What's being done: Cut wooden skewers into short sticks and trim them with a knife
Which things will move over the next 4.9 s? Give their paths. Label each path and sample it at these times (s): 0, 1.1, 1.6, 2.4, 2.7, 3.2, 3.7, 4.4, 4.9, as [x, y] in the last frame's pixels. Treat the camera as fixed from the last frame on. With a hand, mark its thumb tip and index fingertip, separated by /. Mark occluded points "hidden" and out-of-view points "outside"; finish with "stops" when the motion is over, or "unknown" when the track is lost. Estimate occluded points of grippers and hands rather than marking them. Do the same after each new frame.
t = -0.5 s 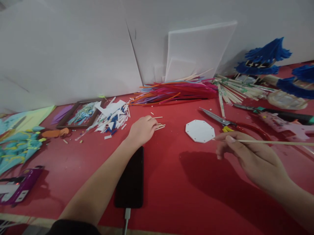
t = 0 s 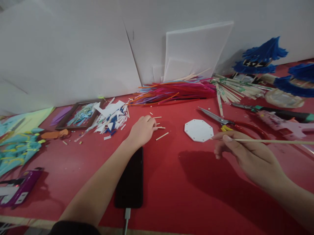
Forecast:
long wooden skewer: [267, 141] [262, 142] [233, 154] [250, 185] [261, 182] [241, 157] [217, 136] [197, 138] [201, 141]
short wooden stick: [162, 136] [167, 121] [209, 160] [211, 176] [211, 178] [211, 171] [208, 153] [200, 152] hidden
left hand: [155, 127]/[154, 128] [164, 125]/[163, 128] [207, 163]/[203, 162] [200, 167]/[206, 171] [205, 171]/[205, 174] [204, 165]/[204, 169] [200, 155]/[199, 157] [187, 155]/[197, 150] [186, 153]/[195, 141]
right hand: [223, 136]/[214, 141] [217, 139]/[210, 144] [201, 157]/[205, 162] [217, 164]/[194, 164] [218, 165]/[201, 163] [209, 157]/[207, 153] [203, 153]/[200, 154] [200, 151]/[199, 153] [199, 152]/[196, 154]

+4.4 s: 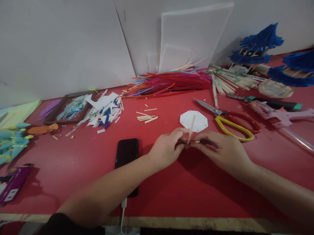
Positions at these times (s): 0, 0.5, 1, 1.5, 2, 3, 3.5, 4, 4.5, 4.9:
long wooden skewer: [191, 129] [195, 131] [194, 134] [194, 135] [194, 137] [197, 137] stops
scissors with yellow and red handles: [224, 117] [224, 117] [224, 117] [224, 117] [224, 117] [228, 113] [254, 149] [240, 149] [235, 149] [234, 149]
left hand: [181, 145]/[190, 141] [180, 144]/[189, 132] [181, 145]/[186, 139] [181, 146]/[182, 142] [187, 150]/[183, 142] [193, 149]/[184, 140] [189, 148]/[184, 139] [187, 150]/[184, 139] [193, 149]/[184, 139] [191, 149]/[183, 139]
right hand: [193, 141]/[192, 143] [193, 142]/[189, 145] [191, 143]/[188, 146] [188, 144]/[188, 147] [190, 143]/[190, 148] [222, 118]/[239, 115] [247, 155]/[251, 145] [237, 152]/[257, 153] [240, 151]/[246, 155] [236, 153]/[246, 155]

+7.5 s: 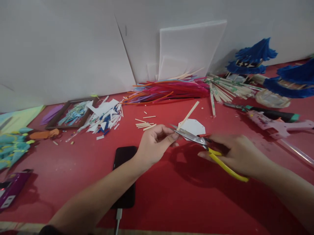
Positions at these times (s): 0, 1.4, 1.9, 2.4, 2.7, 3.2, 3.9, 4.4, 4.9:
long wooden skewer: [189, 114] [211, 121] [212, 119] [214, 118] [214, 118] [213, 119] [205, 126] [201, 135] [155, 104]
scissors with yellow and red handles: [208, 146] [214, 142] [215, 141] [217, 141] [217, 140] [216, 141] [210, 146] [203, 152] [225, 125]
left hand: [181, 135]/[173, 138] [136, 121]/[145, 117] [135, 125]/[141, 124] [137, 126]/[142, 126] [137, 127]/[143, 127] [139, 128]/[146, 129] [170, 132]/[171, 131] [186, 154]/[184, 149] [147, 113]/[147, 113]
right hand: [197, 151]/[217, 153] [209, 145]/[211, 143] [211, 145]/[210, 140] [210, 145]/[212, 141] [210, 145]/[208, 139] [210, 145]/[212, 142] [206, 149]/[209, 147] [193, 157]/[197, 145] [210, 126]/[230, 133]

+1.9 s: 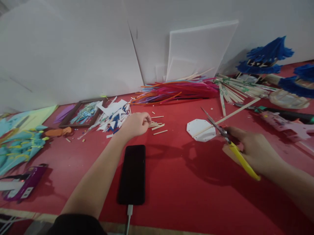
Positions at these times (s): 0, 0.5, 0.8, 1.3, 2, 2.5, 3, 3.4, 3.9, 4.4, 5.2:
long wooden skewer: [226, 117] [228, 116] [227, 117] [227, 117] [218, 125] [216, 132] [165, 102] [168, 103] stops
scissors with yellow and red handles: [229, 140] [230, 140] [230, 140] [231, 140] [224, 145] [218, 151] [241, 124] [232, 123] [229, 123] stops
white octagonal board: [201, 130] [201, 130] [201, 130] [201, 130] [201, 130] [201, 130] [201, 130] [201, 130] [203, 129] [193, 134] [189, 146]
pink hot glue gun: [290, 127] [290, 127] [290, 127] [290, 127] [290, 127] [290, 127] [290, 127] [290, 127] [288, 124] outside [266, 155]
left hand: [144, 123]/[149, 123] [145, 125]/[150, 125] [146, 125]/[151, 126] [148, 127]/[154, 128] [180, 130]/[182, 130] [197, 152]/[196, 147] [156, 112]/[156, 111] [162, 105]/[164, 105] [202, 142]/[195, 121] [188, 134]/[187, 131] [188, 150]/[184, 140]
right hand: [223, 145]/[222, 139] [222, 145]/[223, 141] [221, 144]/[219, 139] [221, 144]/[224, 142] [218, 149]/[221, 146] [205, 156]/[207, 144] [221, 126]/[243, 133] [222, 128]/[230, 130] [308, 124]/[288, 119] outside [237, 152]/[230, 143]

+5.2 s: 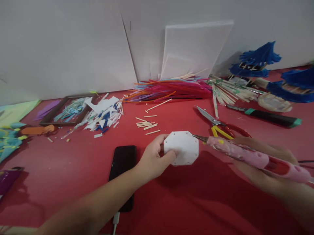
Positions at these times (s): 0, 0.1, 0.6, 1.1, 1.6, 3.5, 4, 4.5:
white octagonal board: [181, 148] [180, 149] [181, 152] [180, 153] [179, 152] [178, 149] [178, 149] [177, 157]
pink hot glue gun: [255, 159] [252, 157] [242, 151] [244, 152] [236, 127] hidden hidden [301, 134]
left hand: [180, 152]/[177, 141] [180, 154]/[179, 140] [179, 156]/[182, 144] [178, 157]/[179, 146] [177, 156]/[179, 147] [153, 130]/[152, 133] [163, 135]/[160, 129] [186, 164]/[189, 152]
right hand: [228, 155]/[222, 146] [234, 155]/[226, 145] [234, 156]/[232, 152] [233, 158]/[229, 152] [232, 150]/[237, 153] unknown

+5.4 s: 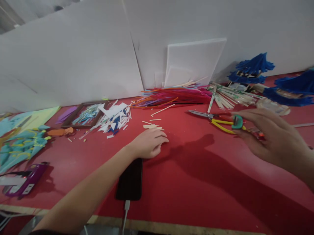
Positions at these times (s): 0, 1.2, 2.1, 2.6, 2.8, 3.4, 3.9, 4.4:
white octagonal board: hidden [152, 142] [153, 134] [149, 126] stops
black and green utility knife: [238, 122] [250, 123] [239, 146] [234, 134] [225, 127] [223, 136] [208, 136] [201, 145]
bunch of short wooden sticks: [153, 126] [176, 126] [185, 138] stops
short wooden stick: hidden hidden hidden hidden [185, 147] [181, 135] [186, 139] [193, 150]
left hand: [160, 145]/[168, 144] [176, 130]/[175, 126] [161, 138]/[149, 121] [182, 144]/[182, 142] [178, 145]/[181, 145] [186, 135]/[183, 142] [189, 138]/[191, 150] [193, 156]/[191, 155]
right hand: [235, 130]/[228, 118] [238, 131]/[236, 126] [222, 144]/[220, 138] [220, 130]/[215, 122] [216, 127]/[213, 120] [215, 147]/[210, 136] [209, 146]/[200, 136] [201, 157]/[197, 154]

